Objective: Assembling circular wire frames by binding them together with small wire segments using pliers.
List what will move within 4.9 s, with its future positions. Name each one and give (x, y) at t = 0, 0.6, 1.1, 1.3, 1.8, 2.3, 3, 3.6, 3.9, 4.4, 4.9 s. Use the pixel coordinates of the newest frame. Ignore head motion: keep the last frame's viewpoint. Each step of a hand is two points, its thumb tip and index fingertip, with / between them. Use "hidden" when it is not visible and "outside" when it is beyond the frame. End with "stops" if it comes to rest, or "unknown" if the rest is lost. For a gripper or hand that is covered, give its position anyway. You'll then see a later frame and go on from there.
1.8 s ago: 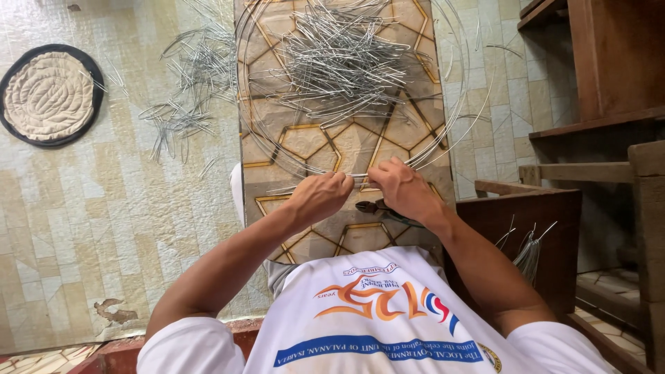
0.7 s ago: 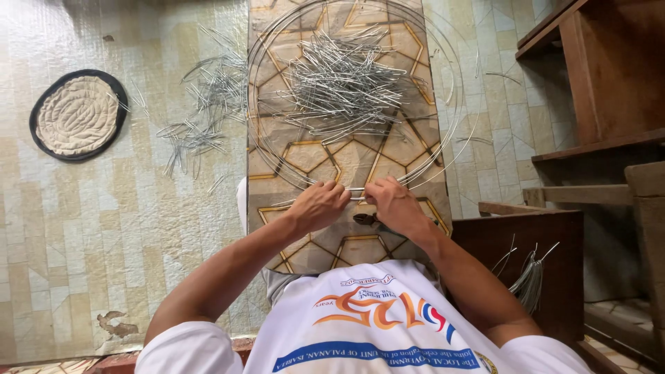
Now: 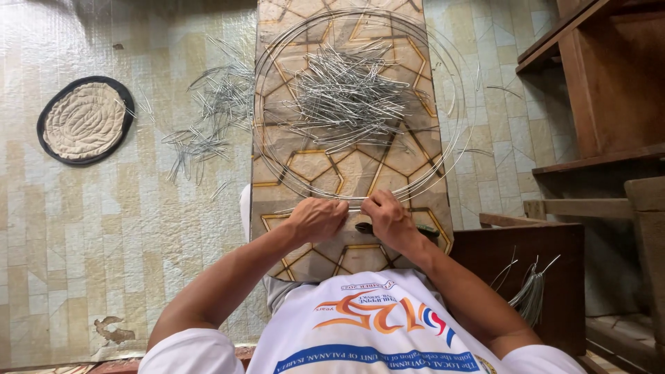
green-handled cutting pliers: (387, 230) (387, 230) (387, 230) (387, 230) (387, 230) (387, 230) (387, 230) (387, 230) (389, 231) (399, 244) (407, 241)
left hand: (346, 220)/(337, 215) (349, 223)/(340, 220) (349, 224)/(342, 218) (350, 223)/(342, 217) (350, 221)/(342, 216) (345, 219)/(339, 216) (354, 219)/(344, 215) (352, 212)/(349, 212) stops
right hand: (362, 210)/(368, 213) (370, 209)/(370, 215) (375, 210)/(370, 216) (375, 209)/(370, 217) (372, 209)/(368, 215) (371, 208)/(367, 215) (367, 209)/(363, 212) (363, 209)/(362, 207) (380, 245)/(394, 230) (402, 253)/(405, 253) (412, 243)/(410, 250)

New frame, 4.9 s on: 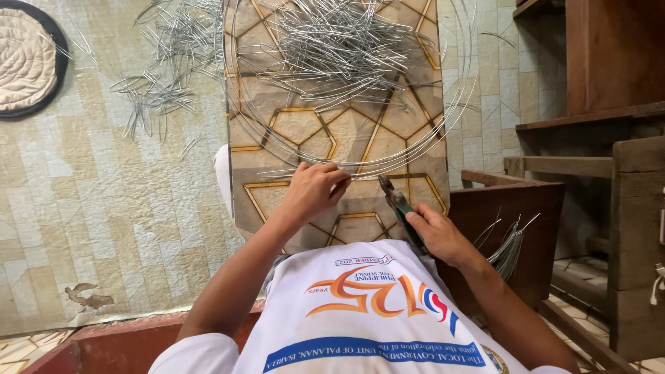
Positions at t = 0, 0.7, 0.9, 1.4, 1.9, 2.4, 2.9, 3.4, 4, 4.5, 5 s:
left hand: (347, 185)/(344, 183) (344, 184)/(343, 183) (344, 184)/(343, 183) (344, 183)/(347, 182) (346, 184)/(350, 182) (346, 191)/(353, 191) (343, 185)/(345, 184) (340, 181)/(342, 177) (344, 180)/(343, 179) (345, 180)/(343, 180) (361, 191)/(369, 172)
right hand: (409, 214)/(407, 220) (409, 213)/(406, 219) (408, 213)/(406, 220) (406, 211)/(404, 220) (399, 208)/(397, 217) (399, 206)/(393, 215) (396, 207)/(394, 219) (397, 205)/(393, 216) (396, 207)/(392, 217) (390, 207)/(386, 217) (383, 217)/(392, 212)

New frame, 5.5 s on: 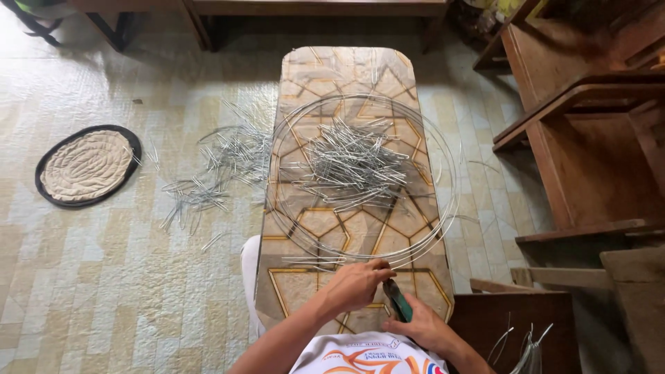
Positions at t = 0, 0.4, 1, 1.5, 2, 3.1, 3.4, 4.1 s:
left hand: (372, 282)/(397, 272) (377, 289)/(396, 277) (376, 286)/(392, 276) (382, 285)/(393, 277) (378, 285)/(392, 277) (367, 273)/(367, 267) (361, 274)/(355, 278) (350, 265)/(344, 274)
right hand: (382, 325)/(390, 301) (384, 322)/(392, 311) (388, 315)/(388, 305) (389, 314)/(391, 302) (390, 315)/(393, 307) (379, 275)/(377, 267) (373, 275)/(365, 267) (371, 271)/(370, 269)

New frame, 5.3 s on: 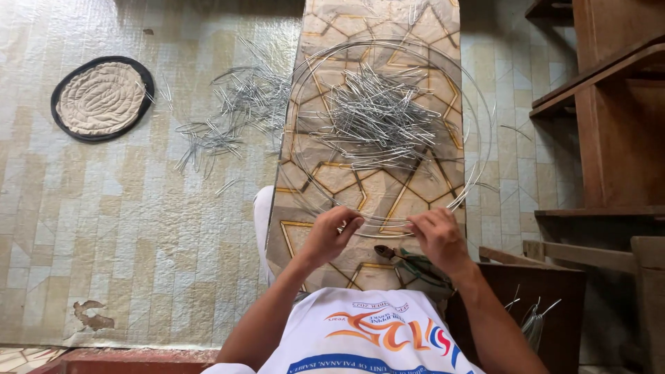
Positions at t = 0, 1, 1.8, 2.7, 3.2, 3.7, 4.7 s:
coil of silver wire loops: (387, 133) (388, 136) (389, 131) (382, 127) (384, 126) (381, 121) (385, 120)
short silver wire segment: hidden hidden (452, 226) (453, 228) (473, 212) (485, 189) (472, 180)
left hand: (364, 222)/(363, 223) (282, 163)/(262, 158) (278, 162)/(277, 157) (274, 157)/(271, 152) (271, 158)/(273, 154) (271, 157)/(273, 152) (297, 160)/(281, 148)
right hand: (406, 226)/(406, 221) (467, 212)/(483, 200) (476, 212)/(497, 197) (478, 210)/(498, 195) (503, 187)/(520, 173) (500, 169)/(506, 160) (480, 169)/(486, 163)

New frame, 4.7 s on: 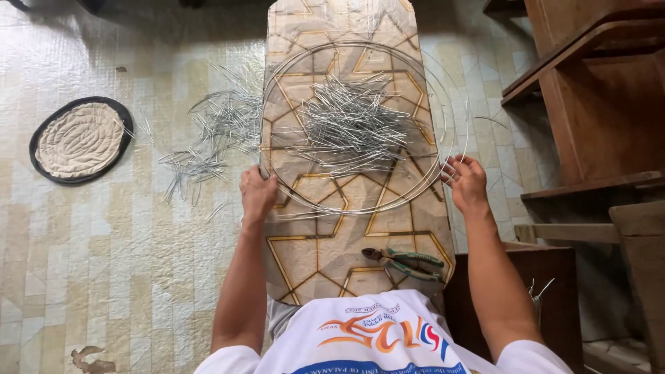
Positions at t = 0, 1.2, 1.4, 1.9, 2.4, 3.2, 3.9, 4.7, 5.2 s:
coil of silver wire loops: (355, 128) (376, 132) (387, 124) (381, 123) (361, 127) stops
short silver wire segment: (447, 173) hidden hidden (428, 204) (399, 217) (400, 221) (397, 225) (360, 259) hidden
left hand: (276, 177)/(259, 167) (283, 186)/(268, 172) (307, 216)/(292, 193) (278, 208)/(282, 211) (256, 248)/(259, 258) (297, 199)/(295, 199) (275, 194)/(277, 201) (272, 203)/(281, 199) (297, 213)/(308, 223)
right hand: (453, 162)/(458, 156) (457, 193)/(465, 195) (454, 185)/(465, 188) (432, 196)/(439, 199) (405, 211)/(412, 212) (403, 213)/(408, 215) (398, 218)/(405, 221) (363, 241)/(369, 239) (350, 253)/(353, 230)

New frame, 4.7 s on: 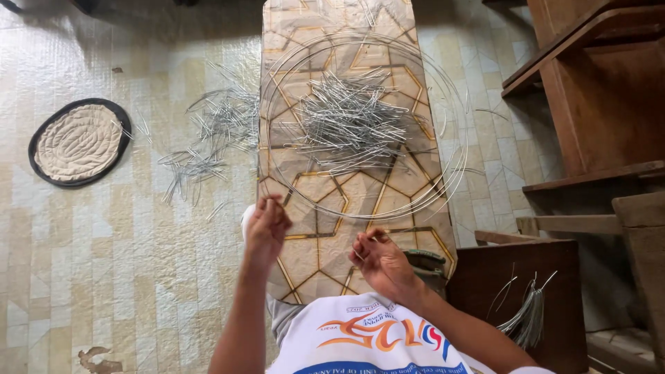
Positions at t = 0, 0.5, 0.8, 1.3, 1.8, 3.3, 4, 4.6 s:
coil of silver wire loops: (364, 127) (359, 127) (356, 123) (355, 126) (364, 130) (348, 136) stops
short silver wire segment: (361, 256) hidden hidden hidden hidden (332, 239) (330, 237) (327, 241)
left hand: (271, 201)/(279, 197) (296, 210)/(307, 221) (296, 206)/(304, 222) (300, 202)/(308, 214) (281, 197)/(293, 206) (265, 189)/(280, 192) (267, 190)/(281, 192) (268, 190)/(279, 197)
right hand: (364, 237)/(369, 236) (350, 250)/(352, 226) (373, 228)/(390, 222) (393, 211)/(403, 207) (349, 243)/(352, 232) (347, 247)/(338, 244) (347, 247)/(339, 244) (339, 252)/(333, 244)

